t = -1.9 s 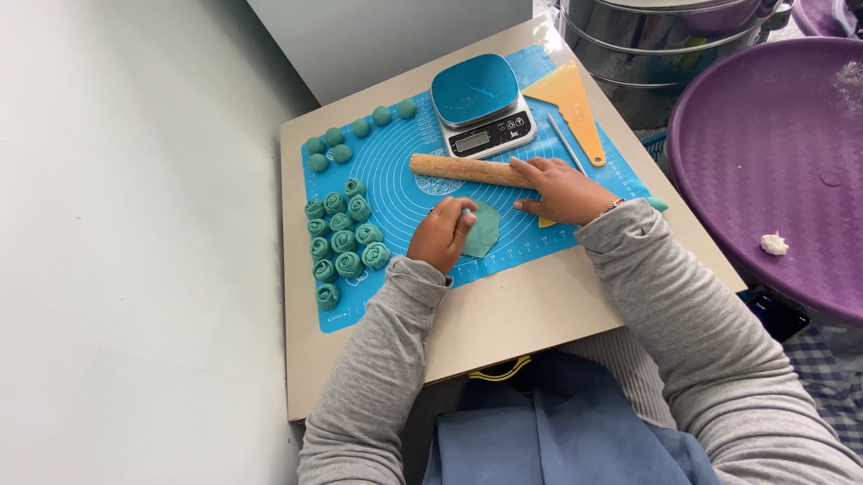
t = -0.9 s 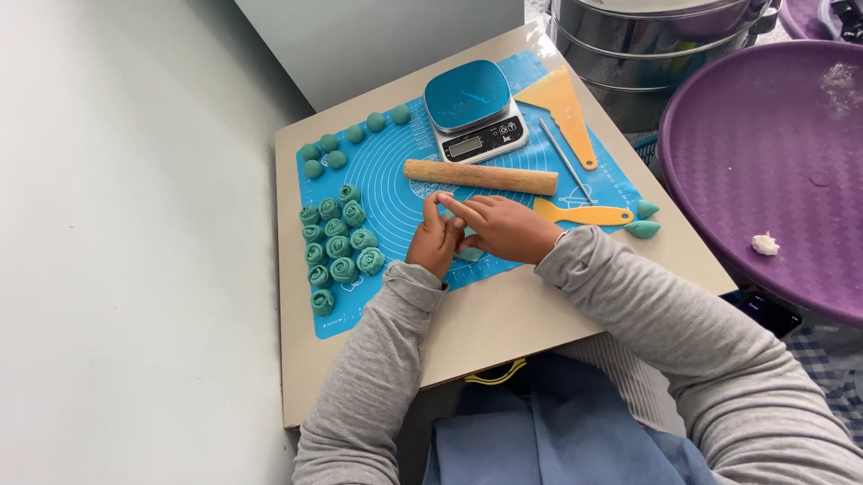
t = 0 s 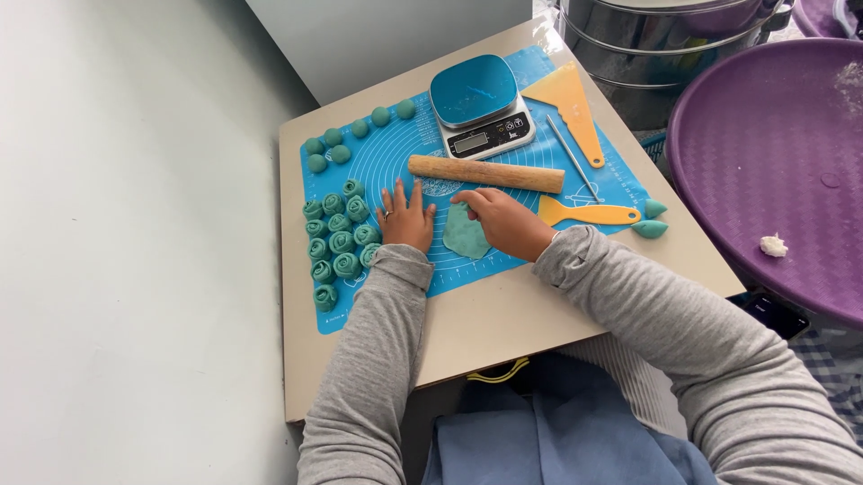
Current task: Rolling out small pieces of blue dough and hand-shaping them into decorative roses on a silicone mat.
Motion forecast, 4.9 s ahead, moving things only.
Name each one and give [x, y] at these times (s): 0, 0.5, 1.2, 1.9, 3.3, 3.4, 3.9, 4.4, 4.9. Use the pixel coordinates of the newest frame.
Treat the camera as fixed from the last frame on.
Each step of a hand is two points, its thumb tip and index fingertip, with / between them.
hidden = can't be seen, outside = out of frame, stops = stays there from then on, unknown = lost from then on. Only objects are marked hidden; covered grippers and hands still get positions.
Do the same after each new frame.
small teal dough lump: [464, 211] [465, 217] [471, 208] [471, 204] [476, 203] [478, 203] [483, 193] [486, 200] hidden
right hand: [476, 208]/[459, 198] [459, 222]/[460, 219] [476, 206]/[480, 217] [475, 212]/[471, 209] [478, 202]/[483, 212] [479, 203]/[485, 209] [493, 191]/[468, 179] [478, 204]/[486, 207] [489, 202]/[476, 208]

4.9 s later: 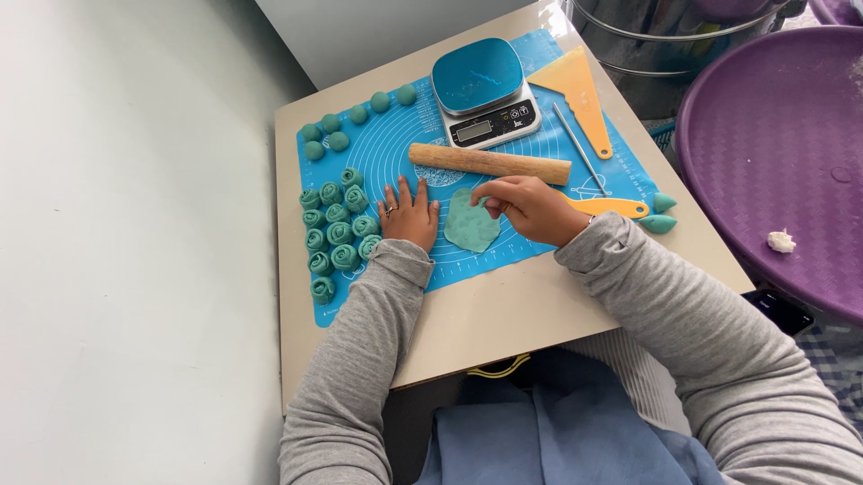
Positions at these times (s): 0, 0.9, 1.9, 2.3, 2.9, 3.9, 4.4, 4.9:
small teal dough lump: hidden hidden [490, 197] hidden hidden [490, 188] [498, 179] [494, 186]
right hand: [492, 194]/[478, 201] [484, 204]/[479, 208] [485, 204]/[478, 187] [487, 192]/[475, 191] [491, 195]/[477, 201] [496, 189]/[481, 180] [502, 184]/[485, 178] [491, 186]/[483, 190]

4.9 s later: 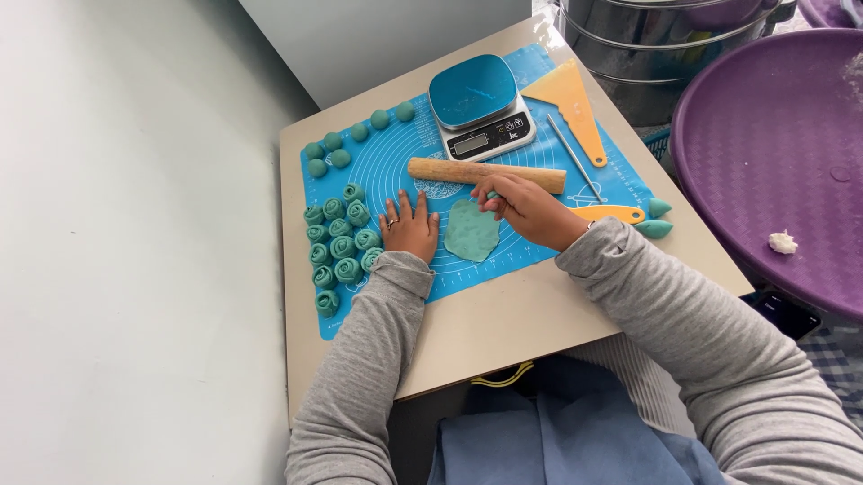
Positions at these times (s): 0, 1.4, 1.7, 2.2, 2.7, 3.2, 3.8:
small teal dough lump: [491, 197] hidden hidden [501, 205] hidden hidden [487, 216]
right hand: [487, 197]/[480, 201] [486, 199]/[480, 197] [492, 198]/[494, 213] [479, 213]/[487, 207] [489, 198]/[470, 190] [486, 207]/[482, 216] [479, 237]/[473, 215]

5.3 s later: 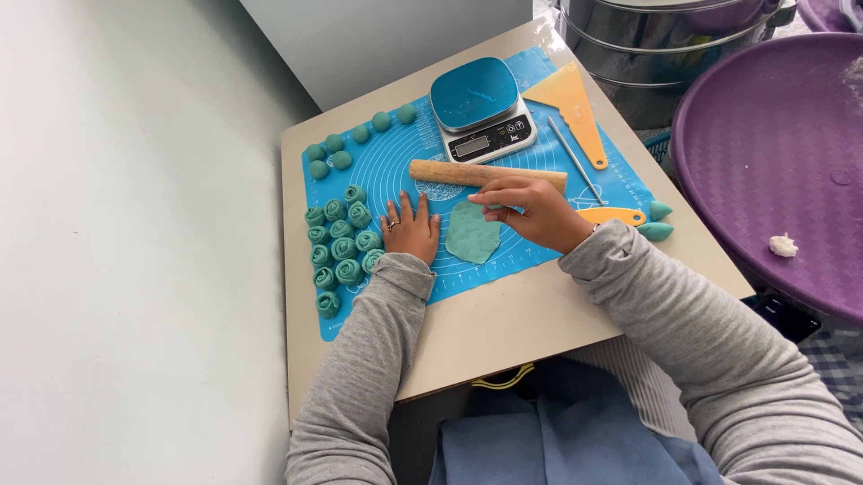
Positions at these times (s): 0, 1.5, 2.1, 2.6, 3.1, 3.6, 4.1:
small teal dough lump: [494, 206] [495, 197] [494, 191] [494, 186] [509, 188] [508, 181] [502, 187]
right hand: [484, 215]/[473, 200] [492, 200]/[482, 193] [507, 186]/[505, 201] [500, 188]/[479, 164] [503, 188]/[500, 196] [507, 183]/[494, 181] [494, 197]/[489, 177]

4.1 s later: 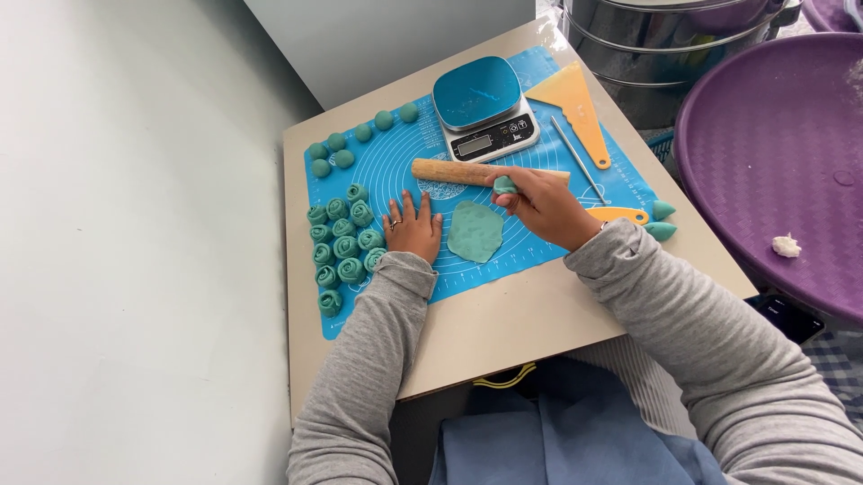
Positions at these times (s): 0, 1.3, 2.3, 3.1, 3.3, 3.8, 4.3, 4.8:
right hand: [497, 196]/[491, 175] [492, 213]/[495, 200] [504, 185]/[505, 200] [496, 198]/[496, 195] [504, 193]/[501, 201] [512, 185]/[503, 200] [496, 207]/[489, 193] [490, 212]/[496, 205]

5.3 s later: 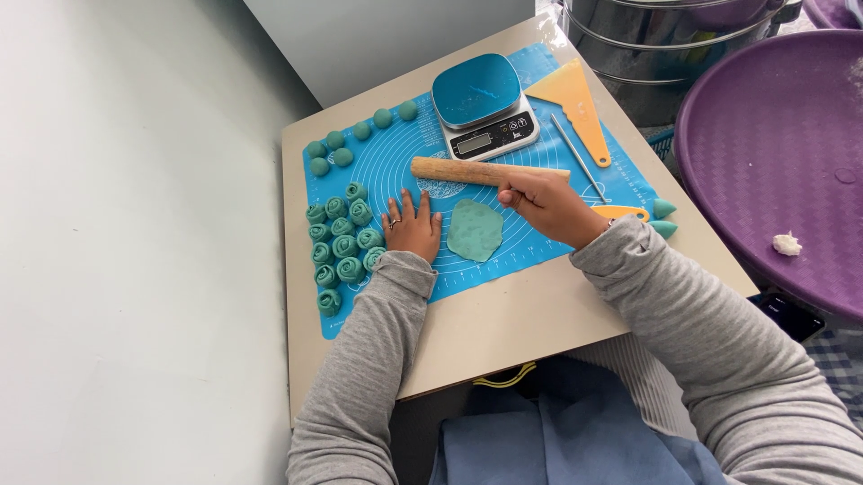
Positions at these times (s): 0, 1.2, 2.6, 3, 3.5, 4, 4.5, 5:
right hand: [497, 188]/[505, 203] [511, 180]/[503, 193] [499, 188]/[501, 189] [501, 183]/[497, 196] [517, 178]/[496, 169] [505, 189]/[496, 177] [507, 184]/[499, 186] [513, 184]/[499, 195]

